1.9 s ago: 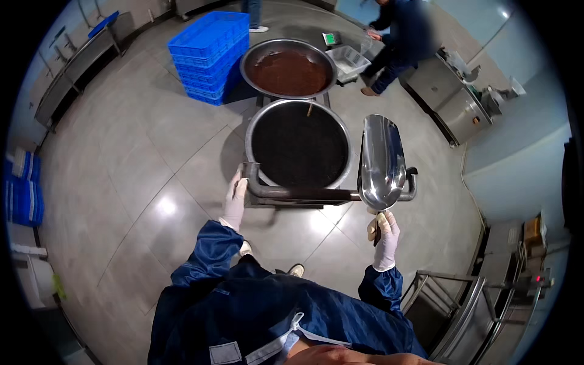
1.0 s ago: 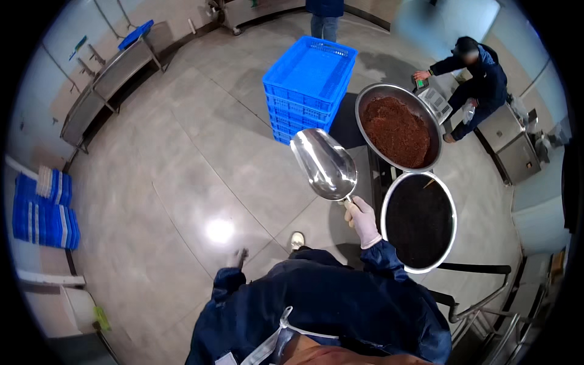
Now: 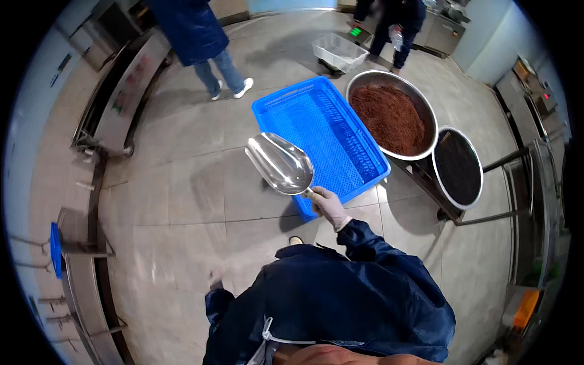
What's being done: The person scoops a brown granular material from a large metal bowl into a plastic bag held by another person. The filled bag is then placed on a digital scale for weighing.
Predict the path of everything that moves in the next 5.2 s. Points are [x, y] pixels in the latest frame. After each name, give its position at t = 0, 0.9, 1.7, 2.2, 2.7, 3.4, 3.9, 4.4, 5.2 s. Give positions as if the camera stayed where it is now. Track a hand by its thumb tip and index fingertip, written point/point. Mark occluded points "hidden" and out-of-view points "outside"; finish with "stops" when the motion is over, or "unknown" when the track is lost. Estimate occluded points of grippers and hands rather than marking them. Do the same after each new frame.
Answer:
metal scoop: [283, 166] [259, 75] [319, 61] [350, 53] [363, 53] [401, 60] [398, 51] [405, 61] [414, 87]
white plastic basket: [339, 52] [339, 52] [339, 52] [339, 52] [339, 52] [347, 57] [359, 67] [360, 68] [373, 64]
left hand: [216, 266]/[219, 268] [182, 130]/[186, 136] [258, 66]/[258, 70] [289, 48]/[288, 55] [314, 59]/[314, 66] [333, 73]/[337, 76] [354, 97]/[357, 101] [333, 66]/[335, 70] [341, 82]/[339, 86]
right hand: [309, 194]/[305, 195] [257, 96]/[256, 99] [303, 67]/[299, 70] [337, 53]/[332, 56] [352, 47]/[347, 51] [389, 64]/[391, 69] [393, 55]/[397, 57] [396, 67]/[398, 69] [402, 89]/[402, 93]

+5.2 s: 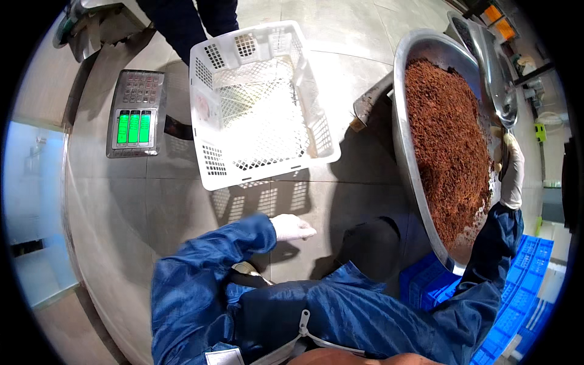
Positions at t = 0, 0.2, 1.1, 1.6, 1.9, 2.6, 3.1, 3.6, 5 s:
metal scoop: [495, 84] [489, 106] [491, 203] [469, 187] [454, 166] [451, 161] [459, 168] [472, 176] [436, 161]
white plastic basket: [260, 108] [260, 108] [260, 108] [260, 108] [260, 108] [260, 108] [261, 114] [264, 125] [297, 113]
digital platform scale: [137, 113] [137, 113] [137, 113] [137, 113] [137, 113] [137, 113] [150, 114] [142, 127] [153, 105]
left hand: [314, 229]/[311, 227] [321, 208]/[329, 171] [409, 151]/[388, 92] [407, 129]/[396, 96] [407, 133]/[393, 95] [277, 119]/[262, 104] [182, 142]/[186, 145] [193, 134]/[202, 132] [366, 86]/[385, 83]
right hand: [511, 136]/[499, 132] [509, 151]/[502, 153] [509, 228]/[507, 234] [481, 204]/[482, 206] [458, 174]/[459, 180] [457, 170]/[457, 178] [464, 175]/[462, 181] [472, 182]/[471, 183] [444, 171]/[441, 180]

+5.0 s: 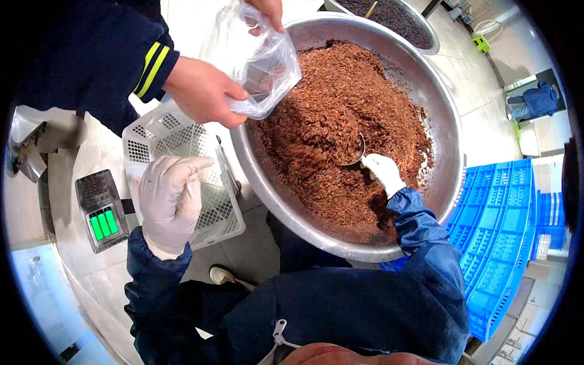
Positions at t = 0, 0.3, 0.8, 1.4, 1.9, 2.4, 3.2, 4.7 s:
metal scoop: [351, 152] [351, 150] [384, 118] [317, 62] [393, 104] [431, 134] [383, 132] [327, 56]
left hand: [191, 175]/[200, 166] [164, 144]/[167, 132] [189, 85]/[196, 88] [232, 19]/[240, 25] [210, 123]/[199, 100] [266, 149]/[257, 122] [269, 149]/[260, 120] [268, 150]/[255, 122]
right hand: [362, 159]/[366, 167] [376, 165]/[374, 172] [417, 140]/[414, 150] [368, 48]/[380, 57] outside [461, 140]/[466, 145] [397, 139]/[398, 146] [385, 47]/[393, 52]

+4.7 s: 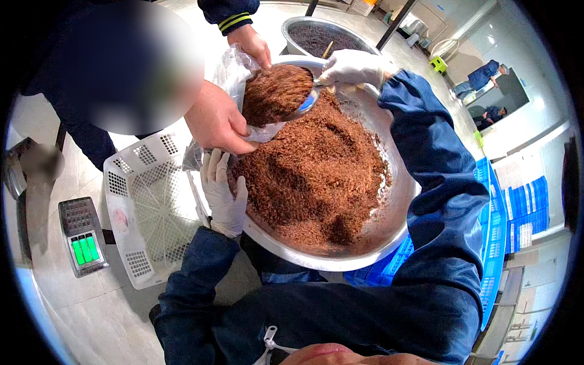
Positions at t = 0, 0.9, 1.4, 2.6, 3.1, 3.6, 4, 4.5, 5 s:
metal scoop: [287, 97] [372, 75] [397, 176] [356, 156] [345, 120] [284, 91] [253, 65] [274, 42] [399, 145]
left hand: [239, 179]/[228, 154] [244, 174]/[237, 150] [240, 175]/[235, 151] [242, 174]/[237, 153] [245, 176]/[239, 160] [243, 174]/[236, 159] [249, 171]/[238, 156] [248, 170]/[239, 155] [249, 170]/[246, 154]
right hand: [335, 83]/[343, 87] [419, 75]/[422, 87] [419, 180]/[423, 184] [372, 159]/[369, 167] [382, 133]/[381, 143] [322, 78]/[329, 87] [239, 60]/[253, 53] [306, 9]/[322, 6] [422, 146]/[428, 153]

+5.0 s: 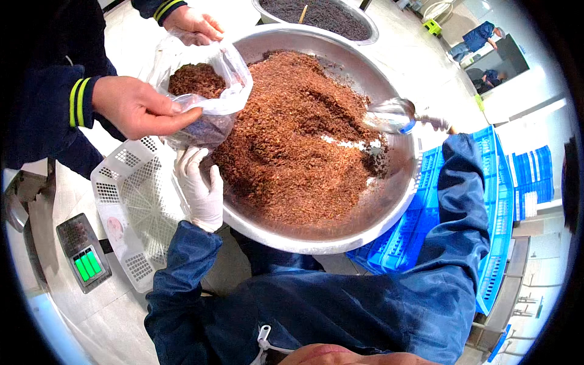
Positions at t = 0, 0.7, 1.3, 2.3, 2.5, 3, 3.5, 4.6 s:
metal scoop: [391, 117] [332, 115] [330, 107] [247, 67] [216, 60] [206, 37] [237, 10] [321, 154]
left hand: [215, 168]/[206, 152] [211, 169]/[205, 154] [215, 165]/[208, 151] [214, 167]/[185, 150] [211, 167]/[179, 152] stops
right hand: [417, 118]/[424, 126] [349, 118]/[352, 126] [348, 118]/[345, 126] [302, 52]/[313, 63] [232, 37]/[251, 32] outside outside [336, 154]/[339, 154]

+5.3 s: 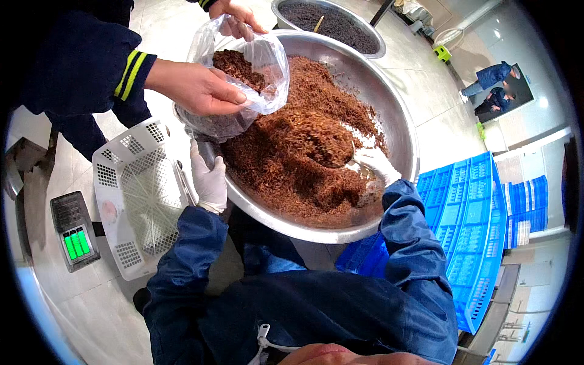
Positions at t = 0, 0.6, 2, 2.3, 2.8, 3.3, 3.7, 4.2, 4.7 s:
metal scoop: [327, 146] [332, 74] [302, 2] [379, 107] [329, 132] [301, 130] [319, 121] [361, 65] [286, 45]
right hand: [357, 158]/[354, 160] [384, 91]/[381, 95] outside [415, 110]/[422, 117] [352, 138]/[353, 144] [319, 138]/[319, 140] [341, 135]/[338, 141] [407, 98]/[401, 106] [336, 34]/[347, 44]

